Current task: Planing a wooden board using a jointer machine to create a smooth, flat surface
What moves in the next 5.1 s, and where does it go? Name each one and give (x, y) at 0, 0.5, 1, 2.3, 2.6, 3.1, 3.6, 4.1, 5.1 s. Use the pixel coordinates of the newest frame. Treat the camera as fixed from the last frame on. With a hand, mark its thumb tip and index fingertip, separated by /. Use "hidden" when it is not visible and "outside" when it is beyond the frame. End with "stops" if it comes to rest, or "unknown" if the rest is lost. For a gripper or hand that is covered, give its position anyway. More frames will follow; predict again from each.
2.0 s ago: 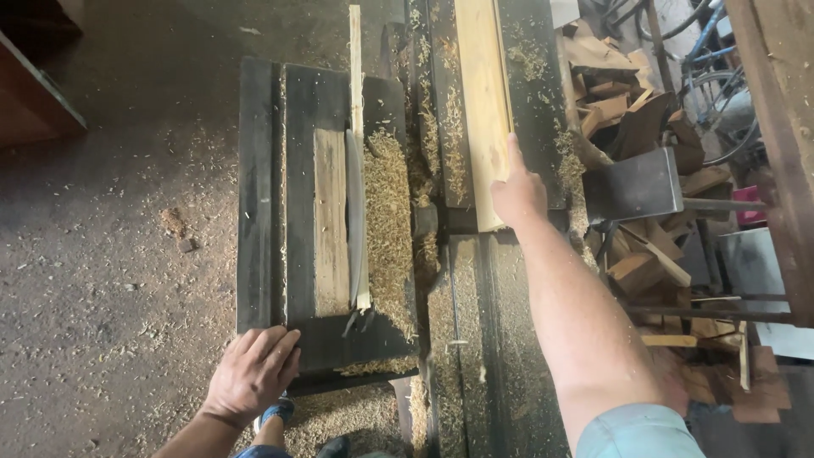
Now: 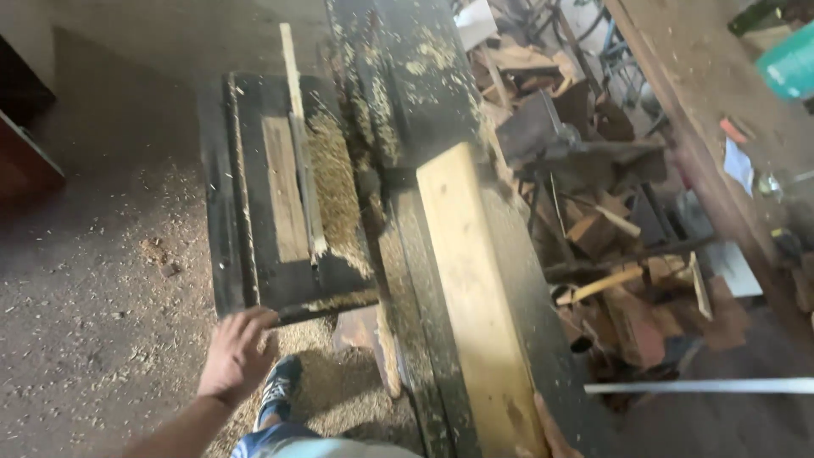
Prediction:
long pale wooden board: (481, 312) (475, 358) (483, 361) (473, 315) (470, 308) (463, 289) (458, 269) (454, 259) (446, 228)
left hand: (278, 332)/(276, 316) (413, 412)/(427, 392) (495, 377)/(505, 327) (488, 307)/(479, 248) (484, 298)/(475, 237) (476, 280)/(470, 225) (471, 264)/(460, 229) (470, 253)/(460, 213) (461, 221)/(454, 170)
right hand: (524, 435)/(541, 382) outside/(523, 448) outside/(526, 440) (501, 430)/(511, 384) (496, 419)/(507, 374) (490, 399)/(501, 353) (483, 380)/(498, 335) (482, 371)/(494, 327) (477, 334)/(484, 297)

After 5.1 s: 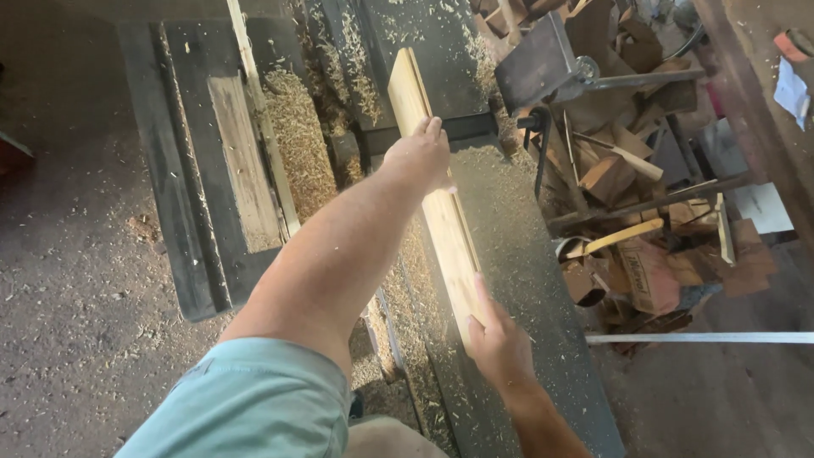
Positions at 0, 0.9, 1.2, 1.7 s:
long pale wooden board: (438, 201) (435, 168) (421, 144) (407, 121)
left hand: (455, 193)/(445, 128) (448, 152)/(434, 119) (500, 215)/(514, 197) (365, 391)/(382, 375)
right hand: (476, 318)/(484, 278) (466, 285)/(473, 242) (479, 236)/(495, 224) (444, 227)/(456, 178)

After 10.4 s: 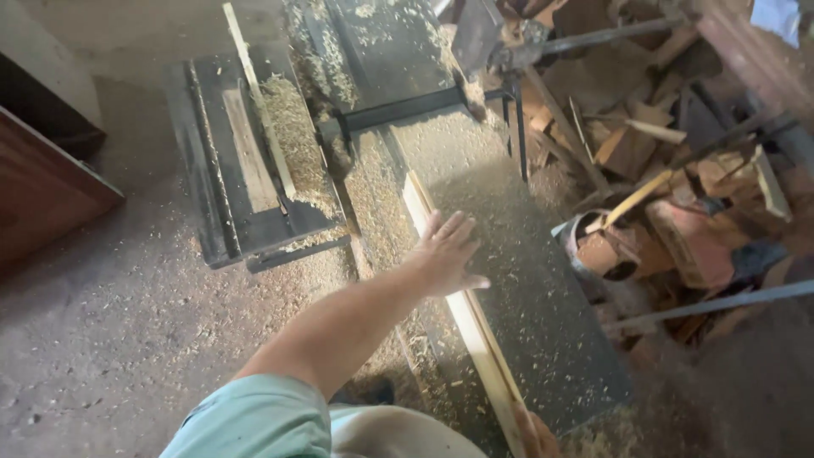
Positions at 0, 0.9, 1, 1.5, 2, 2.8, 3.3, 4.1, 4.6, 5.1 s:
long pale wooden board: (471, 318) (445, 258) (442, 250) (433, 231) (435, 235) (441, 230) (433, 216) (422, 194) (417, 180) (408, 161)
left hand: (491, 284)/(481, 236) (459, 210)/(454, 172) (454, 202)/(447, 163) (437, 179)/(435, 138) (414, 172)/(400, 132) (425, 172)/(405, 130) (417, 161)/(399, 119) (405, 142)/(389, 104) (395, 135)/(384, 91) (387, 118)/(376, 74)
right hand: (502, 456)/(518, 407) (492, 372)/(493, 332) (486, 367)/(489, 321) (489, 354)/(490, 309) (478, 355)/(497, 307) (484, 355)/(497, 312) (479, 341)/(488, 300) (469, 318)/(477, 281) (460, 300)/(472, 263) (453, 277)/(463, 245)

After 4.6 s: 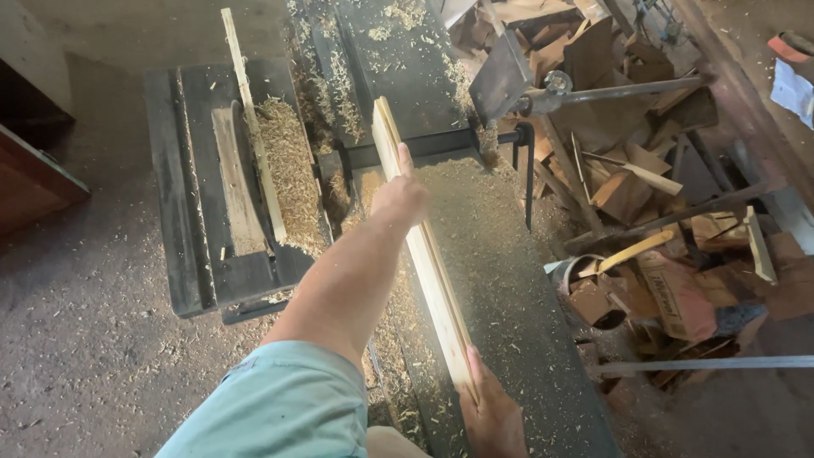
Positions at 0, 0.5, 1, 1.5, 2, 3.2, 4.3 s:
long pale wooden board: (425, 248) (416, 224) (407, 199) (397, 175) (390, 148) (375, 97) (366, 64)
left hand: (406, 198)/(397, 146) (397, 177)/(389, 124) (396, 156)/(385, 106) (386, 134)/(377, 88) (386, 109)/(373, 68) (374, 67)/(360, 32) (396, 99)/(372, 59)
right hand: (460, 387)/(476, 344) (454, 358)/(466, 320) (444, 337)/(457, 300) (437, 308)/(444, 276) (426, 282)/(438, 248) (409, 231)/(420, 195) (399, 182)/(401, 148)

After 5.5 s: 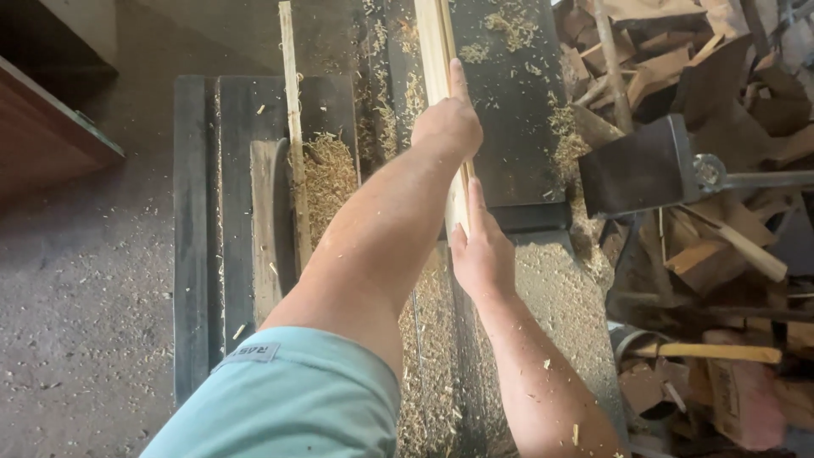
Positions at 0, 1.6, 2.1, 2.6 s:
long pale wooden board: (446, 102) (469, 98) outside outside
left hand: (454, 130)/(450, 61) (467, 125)/(441, 84) outside outside

